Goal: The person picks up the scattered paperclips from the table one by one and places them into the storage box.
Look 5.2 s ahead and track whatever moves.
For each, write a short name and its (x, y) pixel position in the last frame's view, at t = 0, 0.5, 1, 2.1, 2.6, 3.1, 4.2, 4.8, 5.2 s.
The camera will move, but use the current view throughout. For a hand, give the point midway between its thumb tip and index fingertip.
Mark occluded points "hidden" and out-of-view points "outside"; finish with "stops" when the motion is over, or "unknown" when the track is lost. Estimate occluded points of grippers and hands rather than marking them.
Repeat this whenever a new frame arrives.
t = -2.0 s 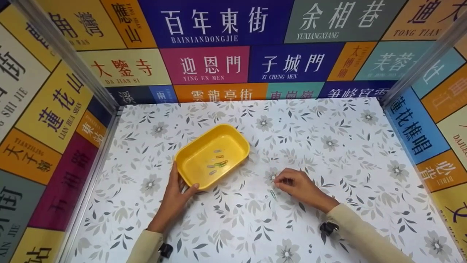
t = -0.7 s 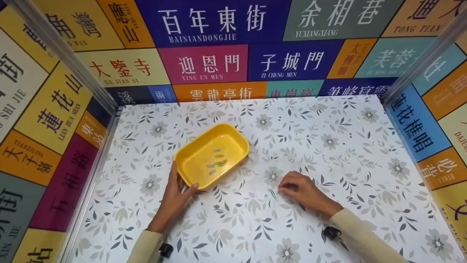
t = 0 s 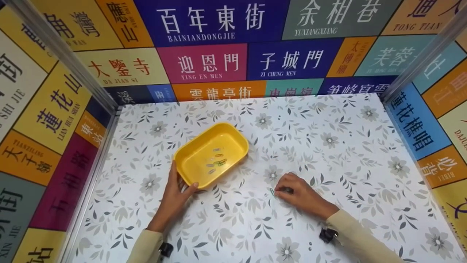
green paperclip: (271, 192) (272, 192) (271, 191) (271, 189) (272, 188) (272, 187) (273, 182) (271, 178) (268, 176)
right hand: (280, 190) (278, 191) (278, 192) (279, 189) (280, 187) (280, 186) (281, 182) (279, 176) (276, 175)

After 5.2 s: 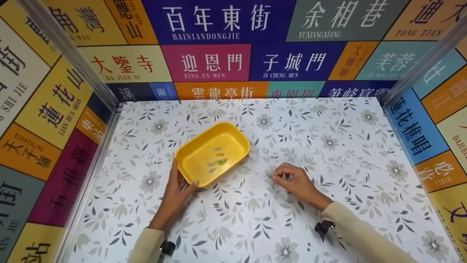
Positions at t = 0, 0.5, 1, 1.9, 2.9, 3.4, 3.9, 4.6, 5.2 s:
green paperclip: (269, 176) (262, 171) (255, 167) (249, 158) (243, 154) (239, 152) (235, 152) (230, 152) (227, 152)
right hand: (277, 175) (270, 170) (263, 165) (257, 157) (253, 153) (249, 151) (244, 150) (238, 149) (235, 149)

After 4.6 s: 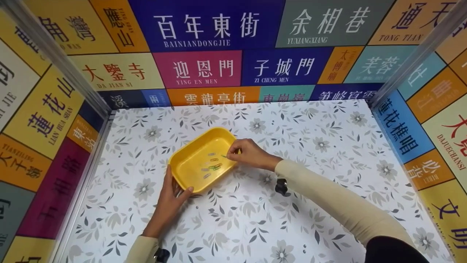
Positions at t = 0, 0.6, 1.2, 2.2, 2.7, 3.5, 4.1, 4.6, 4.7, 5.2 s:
green paperclip: (224, 156) (220, 156) (213, 160) (209, 160) (211, 162) stops
right hand: (232, 154) (229, 153) (222, 156) (218, 157) (216, 155) (223, 151) (231, 164) (240, 174) (243, 176) (255, 184)

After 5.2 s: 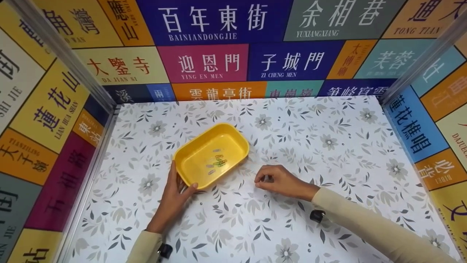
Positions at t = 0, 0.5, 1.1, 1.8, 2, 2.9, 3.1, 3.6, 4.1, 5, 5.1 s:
white paperclip: hidden hidden (265, 199) (265, 199) (265, 198) (263, 194) (261, 190) (253, 182) (245, 176) (236, 167) (235, 167)
right hand: (260, 182) (265, 188) (271, 194) (273, 195) (273, 196) (270, 190) (268, 185) (260, 176) (252, 171) (244, 163) (243, 163)

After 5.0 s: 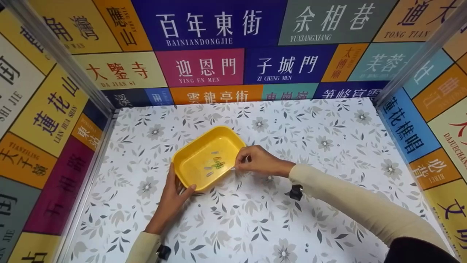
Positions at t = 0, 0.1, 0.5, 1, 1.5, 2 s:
white paperclip: (233, 169) (232, 169) (229, 167) (227, 165) (225, 164) (223, 161)
right hand: (241, 165) (240, 164) (237, 163) (236, 161) (233, 159) (231, 157)

